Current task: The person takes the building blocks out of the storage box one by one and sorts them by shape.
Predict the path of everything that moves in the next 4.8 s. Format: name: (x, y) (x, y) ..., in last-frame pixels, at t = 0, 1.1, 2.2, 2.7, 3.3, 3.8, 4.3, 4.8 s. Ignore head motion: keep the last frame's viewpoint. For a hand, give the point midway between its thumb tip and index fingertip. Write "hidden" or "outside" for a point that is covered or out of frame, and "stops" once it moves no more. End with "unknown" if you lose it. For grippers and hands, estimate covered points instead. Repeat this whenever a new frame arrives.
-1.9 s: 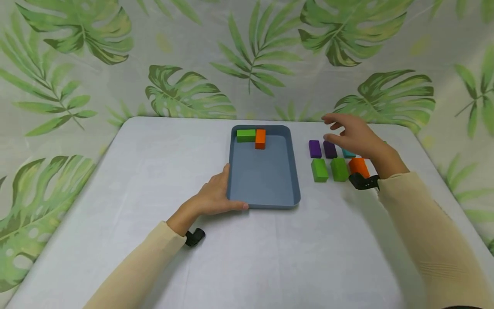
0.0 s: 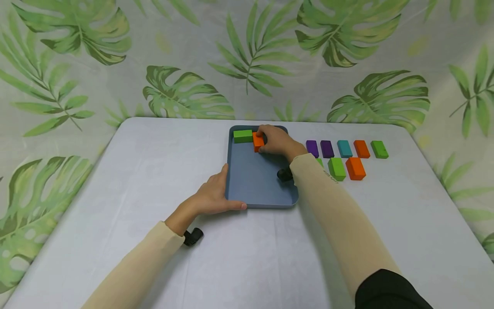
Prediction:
orange rectangular block: (258, 142) (274, 138) (385, 139) (390, 152) (375, 166) stops
right hand: (261, 143) (276, 136) (382, 140) (387, 153) (375, 165) (372, 168) (373, 167) (381, 154)

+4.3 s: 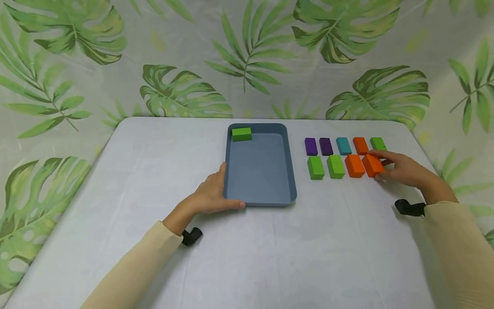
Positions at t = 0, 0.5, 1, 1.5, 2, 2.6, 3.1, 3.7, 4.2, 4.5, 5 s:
green rectangular block: (242, 134) (242, 134) (242, 134) (242, 134) (242, 134) (240, 131) (240, 133) (241, 134) (247, 126) (268, 136) (296, 142)
right hand: (372, 165) (381, 151) (345, 135) (280, 128) (253, 130) (246, 129) (244, 133) (245, 135) (249, 127) (270, 136) (300, 144)

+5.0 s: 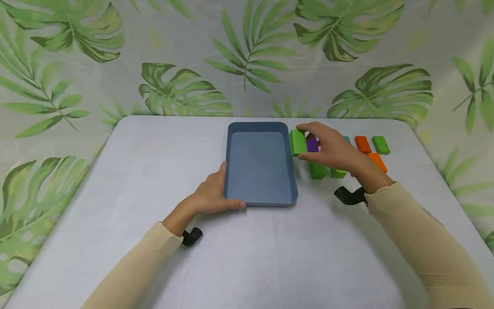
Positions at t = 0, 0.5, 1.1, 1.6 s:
green rectangular block: (298, 142) (353, 146) (405, 159) (396, 165)
right hand: (302, 143) (355, 147) (403, 158) (396, 163)

